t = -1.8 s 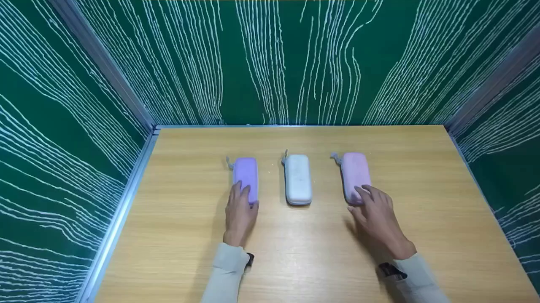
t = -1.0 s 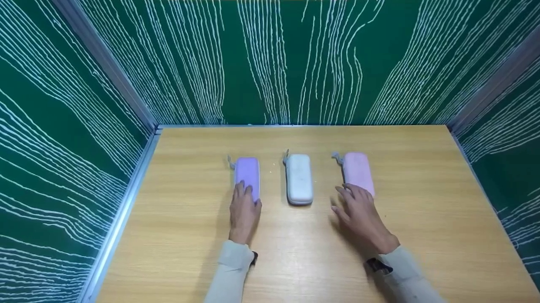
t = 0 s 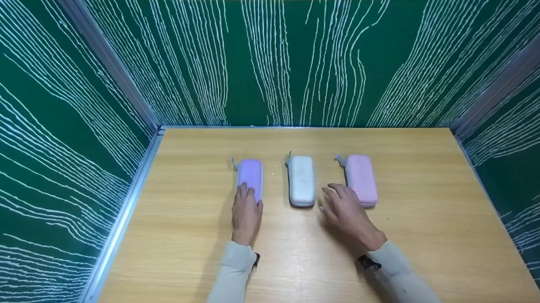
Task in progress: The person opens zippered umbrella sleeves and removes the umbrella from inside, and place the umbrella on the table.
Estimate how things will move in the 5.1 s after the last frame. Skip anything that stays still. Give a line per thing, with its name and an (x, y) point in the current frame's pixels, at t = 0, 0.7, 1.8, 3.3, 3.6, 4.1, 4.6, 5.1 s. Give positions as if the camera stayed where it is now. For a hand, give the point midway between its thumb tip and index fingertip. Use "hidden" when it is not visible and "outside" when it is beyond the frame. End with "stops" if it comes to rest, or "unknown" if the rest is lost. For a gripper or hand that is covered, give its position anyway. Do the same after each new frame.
left hand: (268, 194) (268, 194) (267, 190) (263, 191) (262, 193) (261, 188) stops
right hand: (333, 196) (323, 196) (299, 184) (289, 171) (287, 171) (285, 170) (283, 168) (282, 165)

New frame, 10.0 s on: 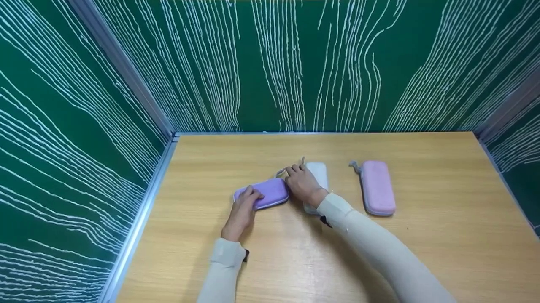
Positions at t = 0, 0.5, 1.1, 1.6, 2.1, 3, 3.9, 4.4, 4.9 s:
right hand: (302, 179) (304, 182) (305, 184) (303, 186) (302, 187) (297, 192) stops

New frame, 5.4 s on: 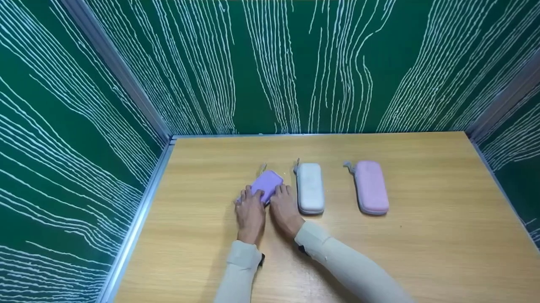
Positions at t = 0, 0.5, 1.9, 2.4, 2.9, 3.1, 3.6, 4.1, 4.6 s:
left hand: (273, 194) (273, 196) (277, 194) (279, 194) (277, 206) (277, 207) (278, 204) stops

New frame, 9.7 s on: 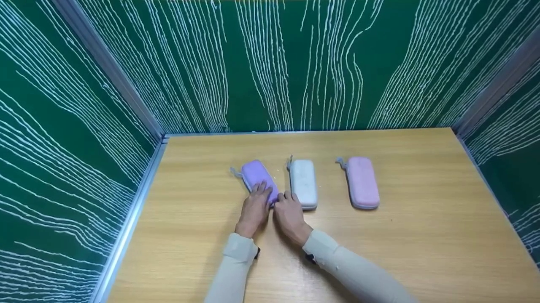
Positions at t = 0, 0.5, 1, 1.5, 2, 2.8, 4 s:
purple zippered umbrella case: (261, 184) (260, 184) (260, 186) (258, 188) (256, 190) (255, 192) (254, 195)

